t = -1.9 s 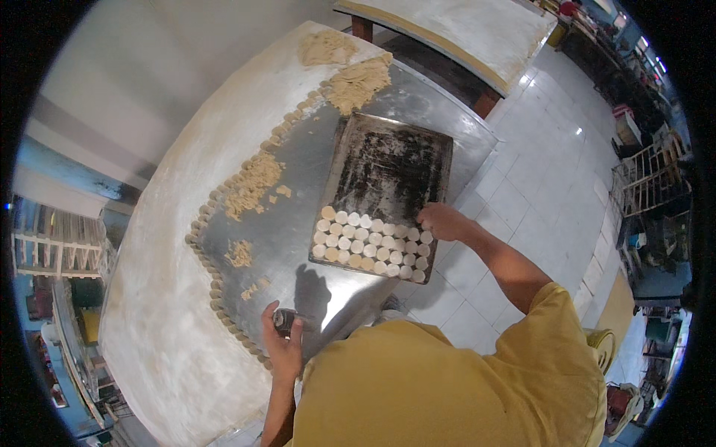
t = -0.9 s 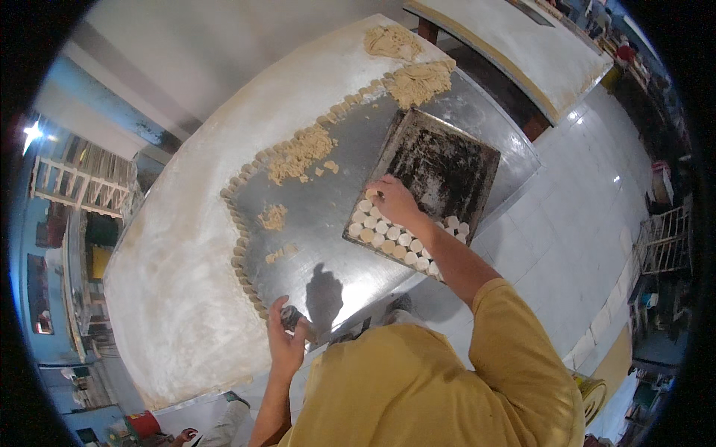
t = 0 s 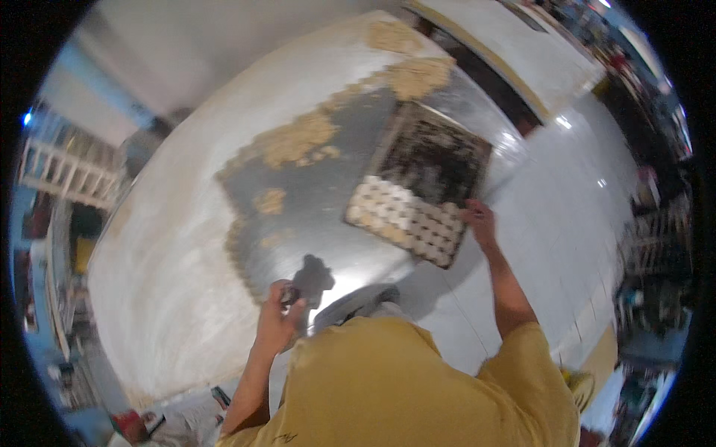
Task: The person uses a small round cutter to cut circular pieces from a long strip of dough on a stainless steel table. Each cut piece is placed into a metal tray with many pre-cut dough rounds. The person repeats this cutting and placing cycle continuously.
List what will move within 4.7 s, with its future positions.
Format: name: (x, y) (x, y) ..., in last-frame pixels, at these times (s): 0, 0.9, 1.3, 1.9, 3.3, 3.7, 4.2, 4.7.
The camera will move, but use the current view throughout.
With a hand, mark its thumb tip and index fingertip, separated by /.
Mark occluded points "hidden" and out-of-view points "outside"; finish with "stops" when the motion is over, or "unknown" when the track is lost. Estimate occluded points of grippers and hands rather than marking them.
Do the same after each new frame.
small round metal dough cutter: (291, 297) (230, 220) (236, 229) (230, 214) (234, 217) (241, 246) (262, 261) (303, 272)
stack of dough rounds: hidden hidden hidden hidden hidden hidden (397, 210) (434, 193)
small clump of dough scraps: (270, 201) (247, 216) hidden hidden (246, 199) stops
left hand: (302, 302)/(289, 283) (232, 225)/(224, 215) (240, 232)/(237, 221) (231, 221)/(227, 211) (238, 218)/(235, 206) (252, 249)/(232, 220) (266, 255)/(250, 235) (304, 269)/(287, 249)
right hand: (461, 212)/(463, 202) (249, 231)/(245, 202) (254, 223)/(249, 214) (244, 223)/(240, 209) (251, 205)/(244, 187) (280, 239)/(267, 236) (401, 214)/(397, 190) (436, 202)/(422, 182)

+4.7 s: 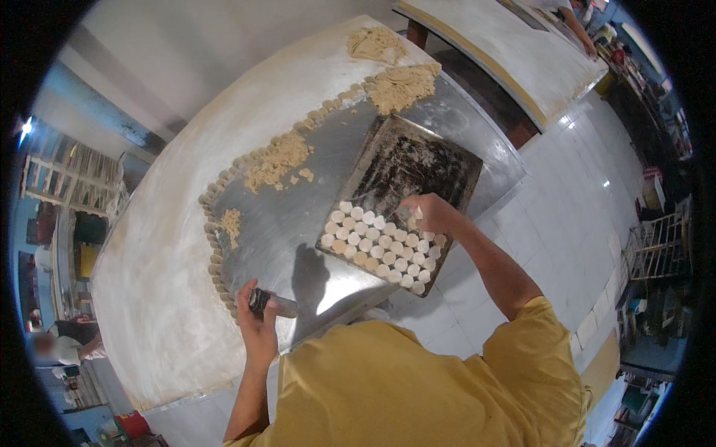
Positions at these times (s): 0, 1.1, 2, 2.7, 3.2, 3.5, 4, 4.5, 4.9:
small round metal dough cutter: (271, 303) (259, 317) (206, 221) (194, 217) (208, 217) (194, 215) (205, 206) (211, 217) (261, 253)
small clump of dough scraps: (230, 225) (230, 225) (222, 221) hidden hidden hidden hidden (233, 198) (237, 198)
left hand: (272, 301)/(256, 280) (262, 315)/(248, 299) (206, 226)/(200, 214) (196, 221)/(191, 213) (209, 222)/(205, 208) (196, 218)/(192, 215) (204, 213)/(203, 200) (216, 222)/(210, 210) (271, 251)/(254, 221)
right hand: (416, 224)/(403, 203) (402, 217)/(392, 214) (224, 228)/(222, 211) (225, 221)/(220, 209) (221, 217)/(220, 209) (223, 212)/(221, 205) (218, 217)/(217, 204) (239, 205)/(235, 188) (292, 239)/(270, 236)

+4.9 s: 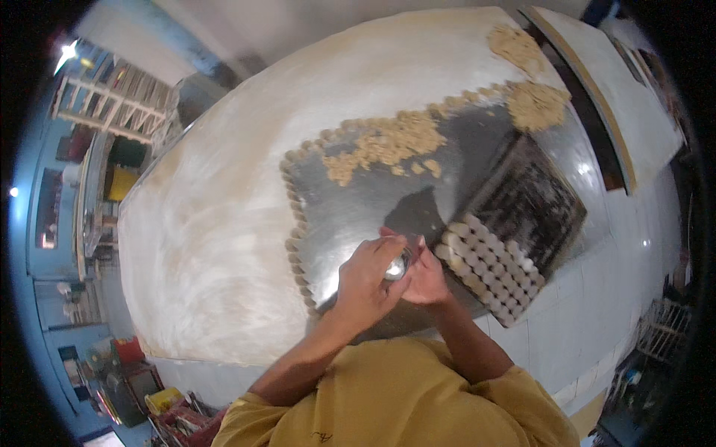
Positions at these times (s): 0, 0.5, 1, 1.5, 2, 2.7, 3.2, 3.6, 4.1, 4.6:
small round metal dough cutter: (395, 266) (372, 308) (388, 313) (384, 317) (374, 329) (366, 329) (285, 309) (274, 232) (299, 229) (275, 216)
stack of dough rounds: hidden (518, 221) (489, 214) (481, 205) (476, 210) (498, 222) hidden hidden hidden hidden
left hand: (404, 264)/(398, 227) (381, 303)/(364, 279) (398, 314)/(384, 287) (394, 317)/(378, 293) (387, 331)/(368, 308) (377, 328)/(360, 307) (298, 312)/(278, 305) (275, 238)/(264, 225) (300, 236)/(296, 222) (278, 227)/(271, 215)
right hand: (415, 246)/(385, 232) (512, 226)/(512, 200) (491, 224)/(484, 210) (482, 215)/(474, 205) (479, 210)/(472, 203) (502, 222)/(498, 210) (467, 227)/(467, 219) (339, 259)/(338, 238) (314, 238)/(312, 227) (323, 225)/(313, 209)

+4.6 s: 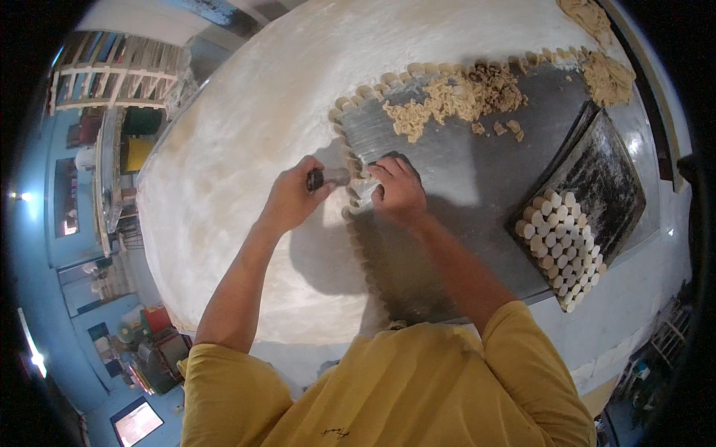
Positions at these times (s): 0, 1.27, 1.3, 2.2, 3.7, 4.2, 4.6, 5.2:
small round metal dough cutter: (327, 178) (465, 305) (465, 308) (440, 295) (340, 162) (333, 170) (335, 153) (314, 141)
stack of dough rounds: hidden (471, 266) (471, 266) (586, 197) hidden hidden hidden hidden
left hand: (331, 191)/(321, 177) (462, 304)/(470, 276) (470, 307)/(479, 281) (448, 295)/(434, 264) (337, 173)/(332, 151) (335, 179)/(329, 164) (336, 160)/(331, 140) (316, 151)/(308, 137)
right hand: (384, 187)/(372, 167) (467, 264)/(454, 245) (472, 260)/(460, 243) (586, 208)/(583, 199) (365, 177)/(361, 152) (373, 164)/(364, 146) (363, 168)/(360, 149) (366, 152)/(359, 134)

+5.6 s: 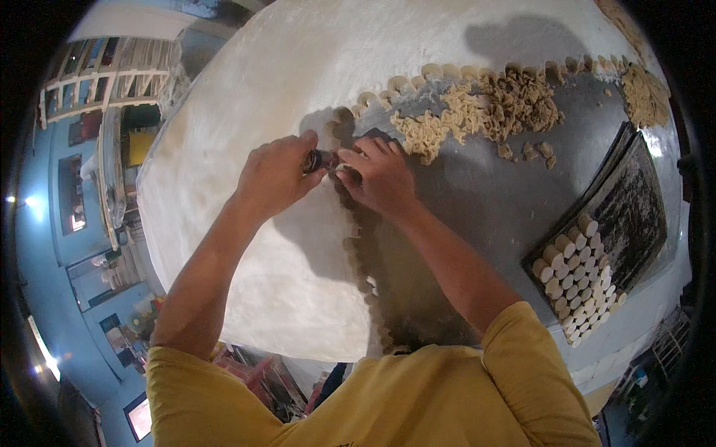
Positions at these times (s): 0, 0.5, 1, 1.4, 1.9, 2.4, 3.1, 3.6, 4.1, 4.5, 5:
small round metal dough cutter: (320, 161) (316, 162) (332, 158) (353, 183) (543, 367) (471, 348) (473, 354) (488, 356) (477, 356) (446, 343) (323, 241)
stack of dough rounds: hidden hidden hidden hidden (532, 283) (631, 266) (608, 257) (608, 248) (596, 239) (609, 268) hidden
left hand: (318, 170)/(307, 150) (318, 172)/(304, 155) (332, 166)/(329, 134) (365, 190)/(357, 173) (545, 364)/(563, 348) (477, 348)/(472, 322) (482, 352)/(474, 329) (494, 355)/(492, 332) (482, 355)/(479, 334) (458, 345)/(451, 325) (330, 247)/(310, 231)
right hand: (346, 174)/(345, 152) (340, 172)/(340, 149) (355, 169)/(352, 153) (406, 219)/(412, 179) (530, 277)/(509, 244) (632, 276)/(635, 235) (606, 267)/(605, 251) (607, 255)/(607, 243) (598, 251)/(594, 240) (606, 280)/(606, 264) (498, 271)/(501, 244)

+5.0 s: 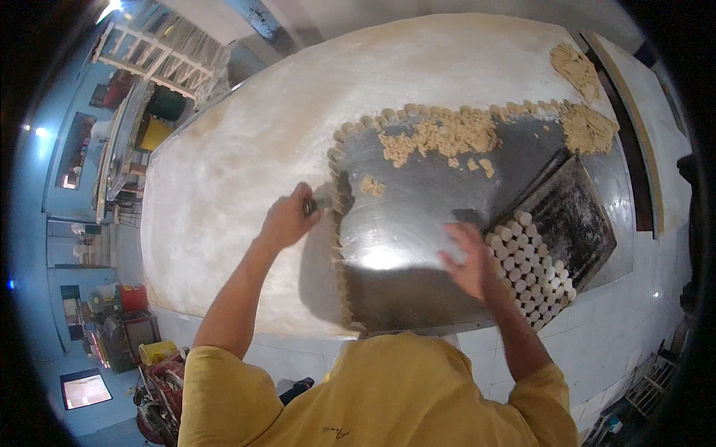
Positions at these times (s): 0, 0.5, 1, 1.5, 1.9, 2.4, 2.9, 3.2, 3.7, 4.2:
small round metal dough cutter: (314, 206) (327, 143) (330, 154) (327, 136) (335, 157) (414, 243) (440, 281) (431, 300) (393, 291) (305, 221)
stack of dough rounds: hidden hidden hidden hidden hidden hidden (552, 238) (541, 245) (539, 232) hidden
left hand: (318, 212)/(307, 196) (326, 151)/(324, 135) (331, 162)/(332, 147) (325, 143)/(327, 125) (339, 162)/(342, 150) (424, 247)/(411, 213) (446, 282)/(441, 248) (436, 304)/(428, 272) (401, 298)/(388, 270) (307, 228)/(293, 215)
right hand: (447, 253)/(448, 227) (350, 168)/(353, 148) (354, 154)/(352, 142) (349, 156)/(351, 143) (351, 191)/(351, 181) (432, 243)/(415, 228) (541, 244)/(545, 232) (538, 254)/(537, 243) (540, 236)/(537, 228) (393, 234)/(403, 205)

